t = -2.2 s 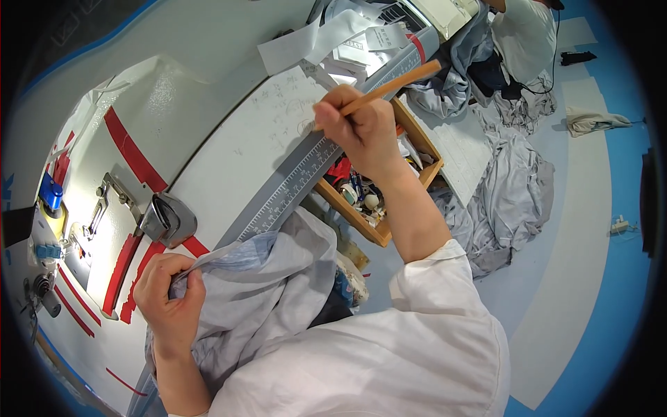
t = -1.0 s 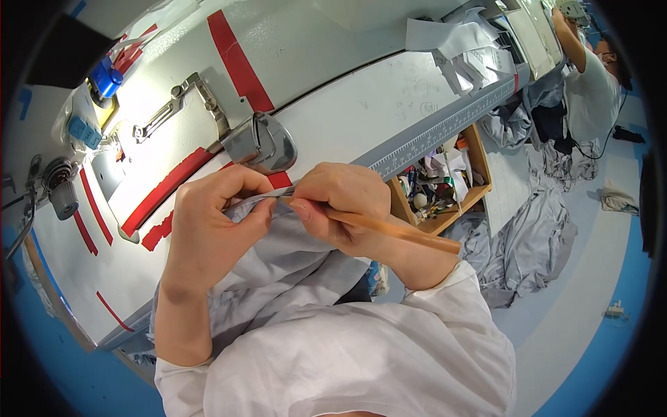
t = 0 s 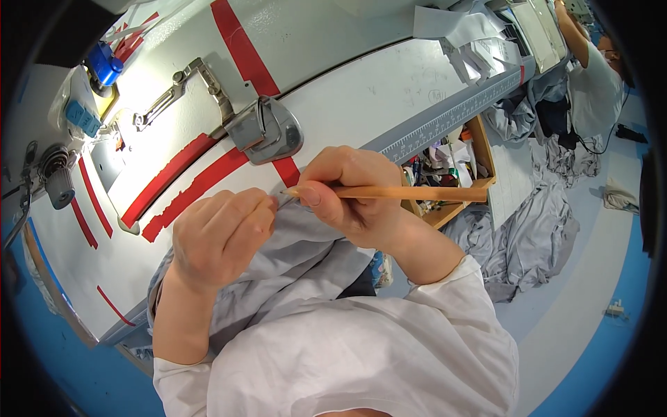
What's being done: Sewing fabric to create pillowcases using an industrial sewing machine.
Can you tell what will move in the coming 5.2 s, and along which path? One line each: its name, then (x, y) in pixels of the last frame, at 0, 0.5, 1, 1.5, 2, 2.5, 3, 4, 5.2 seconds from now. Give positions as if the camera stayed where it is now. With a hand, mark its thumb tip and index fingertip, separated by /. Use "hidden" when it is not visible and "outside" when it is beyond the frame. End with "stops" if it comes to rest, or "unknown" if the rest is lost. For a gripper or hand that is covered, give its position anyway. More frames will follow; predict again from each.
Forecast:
orange pencil: (388, 193) (382, 196) (472, 217) hidden hidden hidden hidden hidden hidden
light grey pillowcase fabric: (287, 261) (286, 265) (287, 259) (250, 271) (214, 290) (211, 286) (208, 289) (201, 301) (215, 288)
left hand: (263, 209)/(260, 211) (268, 212)/(262, 215) (248, 214)/(252, 212) (213, 213)/(195, 214) (200, 229)/(181, 227) (200, 232)/(185, 230) (199, 234)/(181, 229) (195, 255)/(183, 259) (206, 236)/(187, 225)
right hand: (300, 188)/(314, 184) (292, 201)/(311, 198) (463, 184)/(457, 176) (444, 185)/(452, 166) (249, 229)/(242, 219) (255, 253)/(250, 250) (251, 259)/(249, 251) (254, 291)/(251, 279) (257, 246)/(235, 226)

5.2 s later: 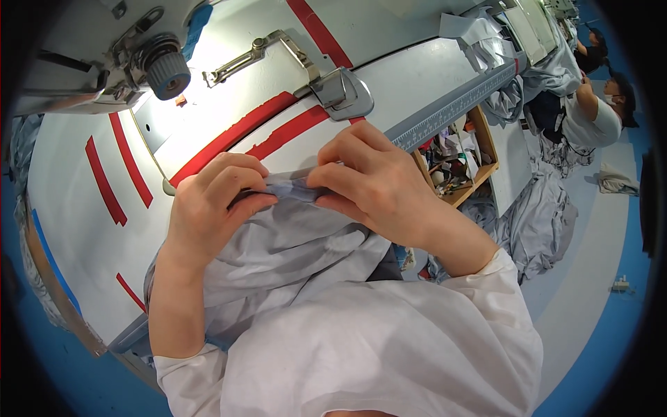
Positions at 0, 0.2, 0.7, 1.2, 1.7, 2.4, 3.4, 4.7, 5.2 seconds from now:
light grey pillowcase fabric: (281, 248) (279, 248) (273, 256) (273, 256) (300, 249) (315, 244) (318, 232) (215, 321) (214, 258)
left hand: (267, 199)/(255, 182) (272, 208)/(257, 191) (252, 213)/(249, 205) (265, 211)/(266, 189) (279, 245)/(275, 239) (265, 264)/(267, 263) (312, 275)/(307, 267) (62, 353)/(61, 353) (98, 268)/(95, 272)
right hand: (327, 201)/(316, 174) (326, 207)/(317, 183) (336, 260)/(334, 250) (334, 264)/(324, 245) (337, 221)/(328, 211) (352, 270)/(339, 244) (371, 208)/(380, 191) (358, 214)/(371, 203) (224, 157)/(222, 146)

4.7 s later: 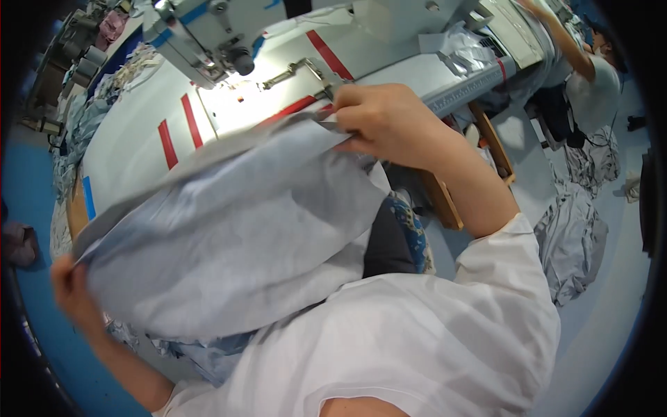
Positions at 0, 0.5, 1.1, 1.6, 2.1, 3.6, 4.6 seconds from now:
light grey pillowcase fabric: (235, 235) (247, 216) (237, 215) (245, 227) (252, 215) (198, 272) (222, 253)
left hand: (79, 263)/(77, 264) (142, 222)/(139, 224) (156, 220)/(152, 222) (166, 222)/(160, 222) (167, 222)/(160, 224) (162, 285)/(142, 287) (189, 220)/(173, 213)
right hand: (349, 158)/(355, 145) (266, 133)/(265, 125) (277, 146)/(272, 140) (304, 152)/(305, 145) (320, 130)/(317, 121) (275, 276)/(278, 267) (328, 274)/(330, 263)

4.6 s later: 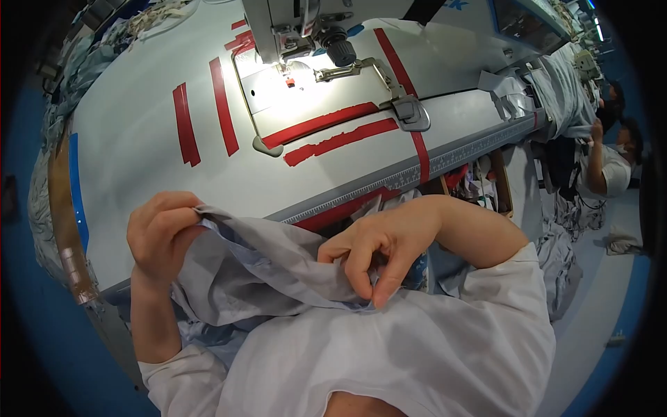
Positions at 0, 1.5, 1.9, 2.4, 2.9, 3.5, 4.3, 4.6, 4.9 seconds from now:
light grey pillowcase fabric: (261, 276) (304, 219) (328, 217) (336, 219) (303, 220) (319, 209) (307, 184) (306, 176) (311, 177)
left hand: (210, 223)/(193, 215) (229, 183)/(218, 181) (188, 210)/(176, 209) (175, 211)/(165, 213) (217, 178)/(212, 182) (251, 169)/(246, 161) (287, 103)/(278, 101) (277, 88)/(270, 92) (272, 85)/(267, 85)
right hand: (381, 308)/(381, 296) (451, 123)/(457, 121) (445, 130)/(449, 125) (458, 137)/(465, 133) (456, 115)/(459, 106) (464, 109)/(467, 105) (310, 104)/(312, 101) (323, 96)/(318, 79) (339, 67)/(337, 54)

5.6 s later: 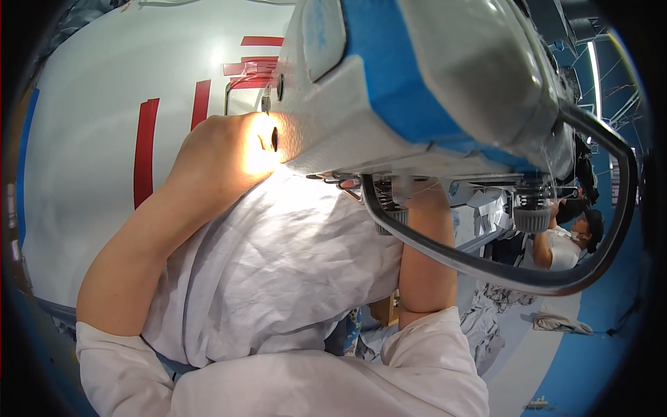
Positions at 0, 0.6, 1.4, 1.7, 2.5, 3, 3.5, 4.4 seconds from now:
light grey pillowcase fabric: (276, 266) (277, 267) (278, 269) (280, 275) (272, 269) (271, 268) (275, 269) (220, 244)
left hand: (272, 149)/(258, 149) (270, 150)/(262, 145) (269, 161)/(262, 151) (263, 194)/(271, 176) (252, 192)/(268, 172) (254, 188)/(268, 167) (251, 188)/(265, 169) (183, 252)/(151, 171)
right hand: (380, 130)/(382, 114) (380, 129)/(381, 113) (370, 157)/(364, 141) (339, 203)/(318, 180) (355, 130)/(352, 114) (356, 126)/(357, 111) (354, 168)/(356, 151) (329, 315)/(324, 282)

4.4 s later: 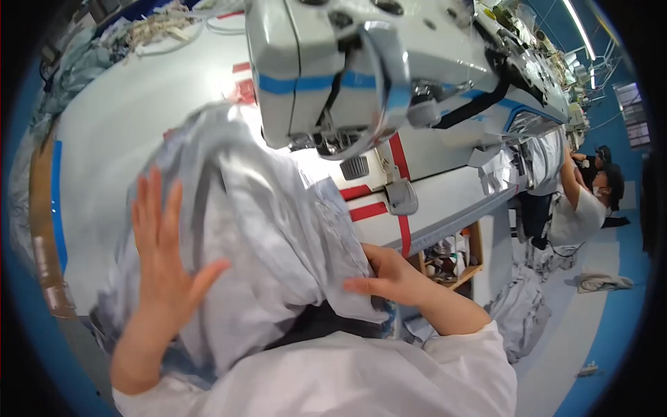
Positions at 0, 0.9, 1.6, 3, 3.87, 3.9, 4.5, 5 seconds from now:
light grey pillowcase fabric: (250, 245) (251, 246) (251, 246) (251, 246) (240, 233) (237, 227) (227, 235) (227, 235)
long black screwdriver: hidden hidden hidden (82, 20) (436, 245) (441, 247) (476, 219) (475, 168)
white ribbon strip: (156, 50) (156, 50) (181, 35) (95, 105) stops
bundle of patterned fabric scraps: (151, 29) (141, 28) (133, 25) (148, 22) (148, 22) (148, 22) (148, 22) hidden
left hand: (213, 240)/(180, 176) (188, 50)/(182, 26) (181, 26)/(183, 25) unknown
right hand: (347, 284)/(342, 257) (376, 250)/(380, 243) (379, 246)/(383, 240) (376, 221)/(378, 217) (510, 331)/(514, 296) (521, 328)/(524, 295) (553, 271)/(552, 234) (565, 213)/(560, 169)

